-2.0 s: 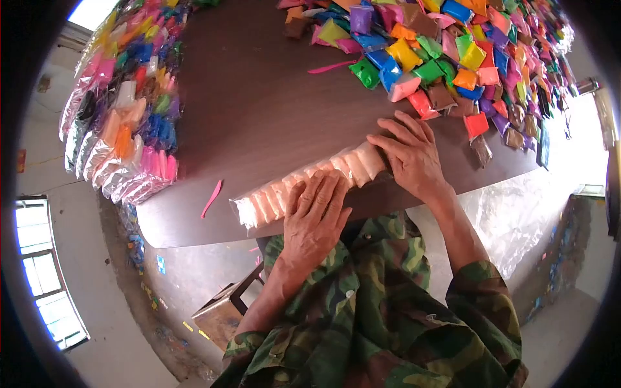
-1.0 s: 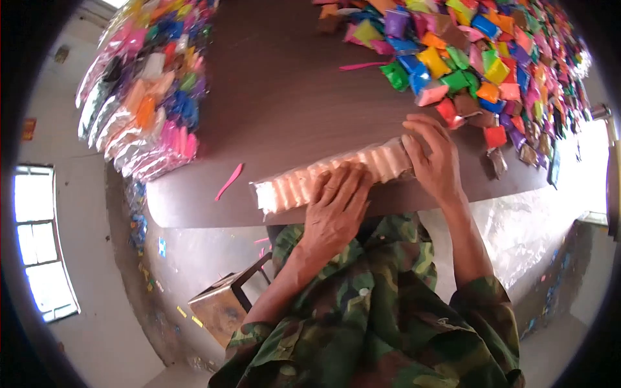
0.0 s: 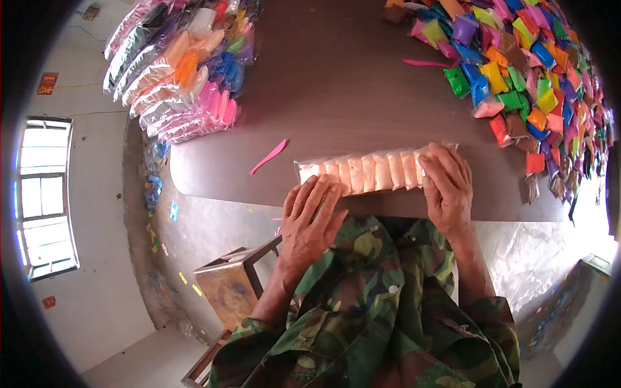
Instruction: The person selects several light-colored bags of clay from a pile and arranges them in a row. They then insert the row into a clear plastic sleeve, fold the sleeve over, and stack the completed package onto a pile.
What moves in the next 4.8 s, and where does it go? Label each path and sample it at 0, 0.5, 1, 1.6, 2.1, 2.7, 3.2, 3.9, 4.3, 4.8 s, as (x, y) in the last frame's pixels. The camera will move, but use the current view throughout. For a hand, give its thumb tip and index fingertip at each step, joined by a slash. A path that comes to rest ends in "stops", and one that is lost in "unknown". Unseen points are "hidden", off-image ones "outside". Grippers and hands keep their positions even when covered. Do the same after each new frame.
clear sleeve of peach clay packets: (376, 173) (370, 174) (361, 174) (359, 172) (368, 174) (370, 175) (371, 174) (377, 167) (376, 171) (373, 184)
left hand: (341, 213)/(334, 186) (326, 212)/(307, 183) (308, 200)/(301, 189) (310, 191)/(294, 161) (318, 195)/(301, 158) (325, 201)/(311, 160) (319, 197)/(308, 156) (313, 184)/(307, 151) (311, 191)/(305, 158) (298, 197)/(294, 166)
right hand: (426, 175)/(423, 158) (426, 174)/(423, 158) (429, 174)/(424, 158) (434, 175)/(429, 159) (432, 174)/(428, 160) (429, 178)/(426, 164) (427, 179)/(425, 163) (442, 174)/(444, 160) (443, 164)/(456, 140) (433, 187)/(442, 169)

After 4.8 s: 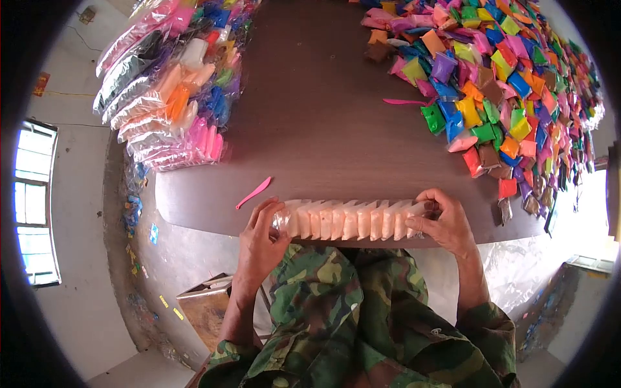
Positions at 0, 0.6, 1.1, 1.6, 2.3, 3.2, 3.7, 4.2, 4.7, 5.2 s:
clear sleeve of peach clay packets: (352, 220) (356, 202) (357, 204) (348, 188) (112, 62) (132, 57) (122, 61) stops
left hand: (282, 231)/(279, 203) (291, 220)/(277, 183) (291, 218)/(291, 193) (262, 206)/(259, 184) (71, 122)/(63, 109) (91, 99)/(93, 76) (77, 113)/(75, 87) (155, 184)/(145, 175) (198, 187)/(189, 183) (196, 188)/(189, 184)
right hand: (409, 220)/(417, 203) (414, 212)/(427, 177) (414, 214)/(422, 188) (424, 194)/(426, 169) (131, 24)/(94, 19) (145, 42)/(118, 38) (147, 37)/(121, 27) (331, 140)/(321, 116) (421, 200)/(427, 184) (420, 199)/(426, 184)

